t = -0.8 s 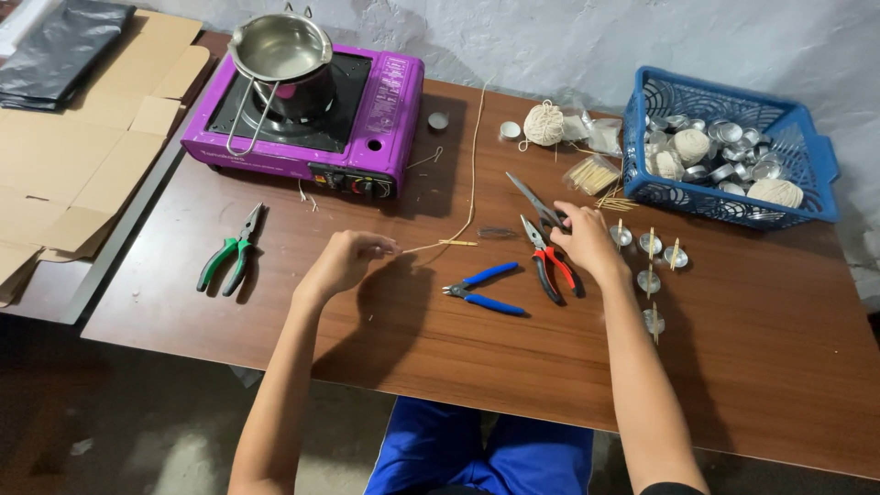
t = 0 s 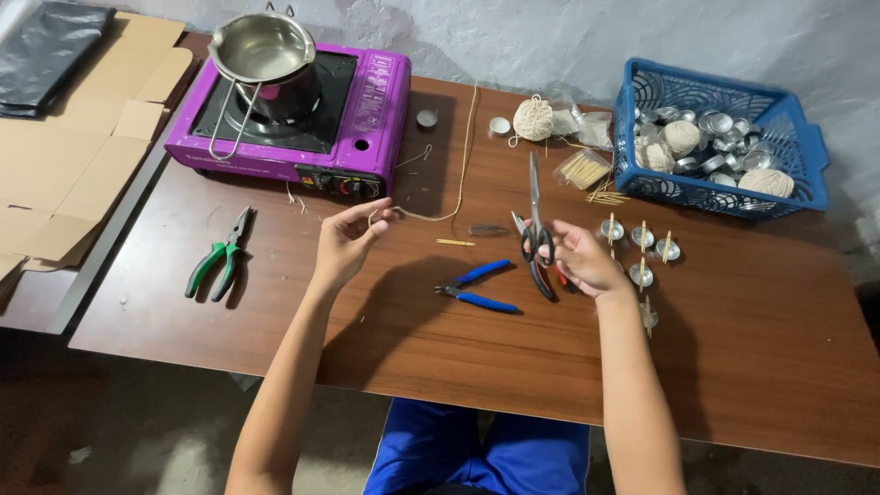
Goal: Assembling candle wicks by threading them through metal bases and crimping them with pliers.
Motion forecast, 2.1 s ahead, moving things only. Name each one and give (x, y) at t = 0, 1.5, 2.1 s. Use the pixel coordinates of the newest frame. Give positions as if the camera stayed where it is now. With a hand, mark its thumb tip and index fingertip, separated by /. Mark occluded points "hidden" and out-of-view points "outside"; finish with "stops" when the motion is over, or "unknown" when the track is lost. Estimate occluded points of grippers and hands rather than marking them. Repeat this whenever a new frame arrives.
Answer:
black-handled scissors: (535, 214) (553, 208) (580, 216)
long cream wick string: (458, 203) (441, 206) (438, 202)
left hand: (389, 226)/(386, 200) (465, 237)/(467, 226) (449, 221)/(450, 212)
right hand: (532, 248)/(526, 224) (522, 211)/(534, 203) (567, 208)/(549, 219)

